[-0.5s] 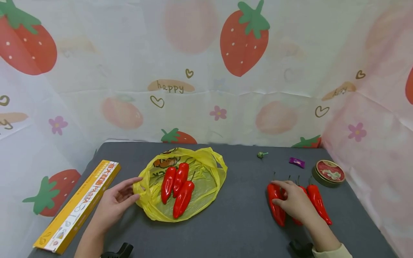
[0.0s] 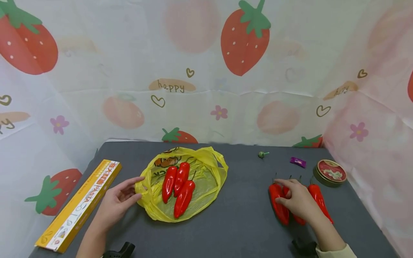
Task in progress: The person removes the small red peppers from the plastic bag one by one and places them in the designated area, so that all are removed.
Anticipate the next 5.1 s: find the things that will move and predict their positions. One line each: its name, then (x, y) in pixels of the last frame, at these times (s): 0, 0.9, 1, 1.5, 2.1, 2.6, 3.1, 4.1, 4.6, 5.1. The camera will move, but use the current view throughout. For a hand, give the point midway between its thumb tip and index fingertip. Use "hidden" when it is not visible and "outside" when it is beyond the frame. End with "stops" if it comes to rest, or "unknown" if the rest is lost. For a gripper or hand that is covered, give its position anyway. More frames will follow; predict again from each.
red chili pepper: (185, 199) (185, 199) (185, 199) (185, 199) (185, 199) (185, 199) (184, 198) (197, 190) (215, 189) (233, 186)
right hand: (267, 186) (247, 171) (242, 170) (225, 168) (203, 172) (189, 176) (182, 183) (193, 172) (209, 172) (225, 170)

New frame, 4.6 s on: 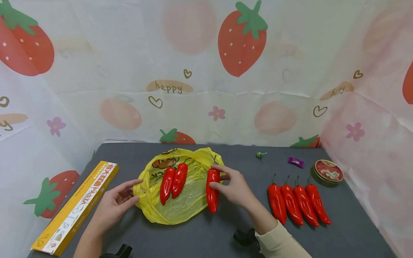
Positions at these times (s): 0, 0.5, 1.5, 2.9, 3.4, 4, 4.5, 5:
red chili pepper: (213, 190) (231, 187) (257, 195) (265, 201) stops
right hand: (207, 172) (223, 171) (247, 178) (252, 180) (240, 174) (220, 169) (203, 167) (188, 166)

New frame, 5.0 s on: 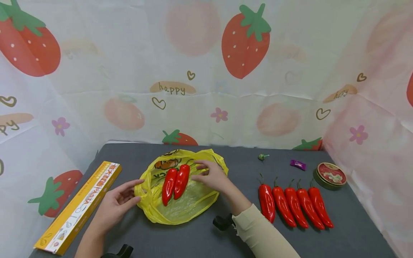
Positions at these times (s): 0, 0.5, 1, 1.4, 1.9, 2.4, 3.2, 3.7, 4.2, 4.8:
red chili pepper: (182, 181) (182, 181) (180, 182) (180, 183) (183, 181) (192, 182) (206, 183) (220, 183) (234, 191) (253, 201)
right hand: (190, 167) (182, 166) (176, 167) (176, 169) (180, 169) (185, 167) (195, 167) (210, 165) (226, 172) (243, 183)

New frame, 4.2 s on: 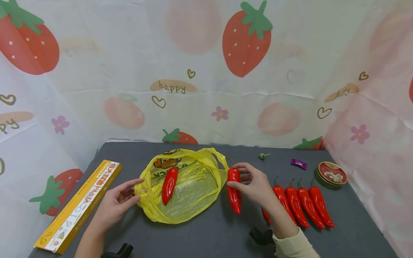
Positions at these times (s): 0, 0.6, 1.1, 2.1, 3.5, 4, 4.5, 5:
red chili pepper: (234, 190) (253, 201) (260, 202) (263, 205) stops
right hand: (226, 171) (243, 182) (248, 185) (244, 174) (185, 170) (172, 167) (166, 170) (168, 172)

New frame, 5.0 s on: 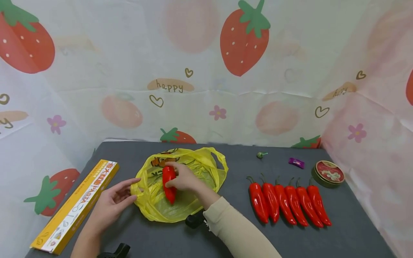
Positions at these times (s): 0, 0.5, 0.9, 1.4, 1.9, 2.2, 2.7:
red chili pepper: (169, 184) (176, 189) (187, 184) (204, 180) (221, 184) (234, 188) (242, 196)
right hand: (166, 171) (170, 176) (177, 173) (198, 162) (212, 167) (222, 172) (233, 179)

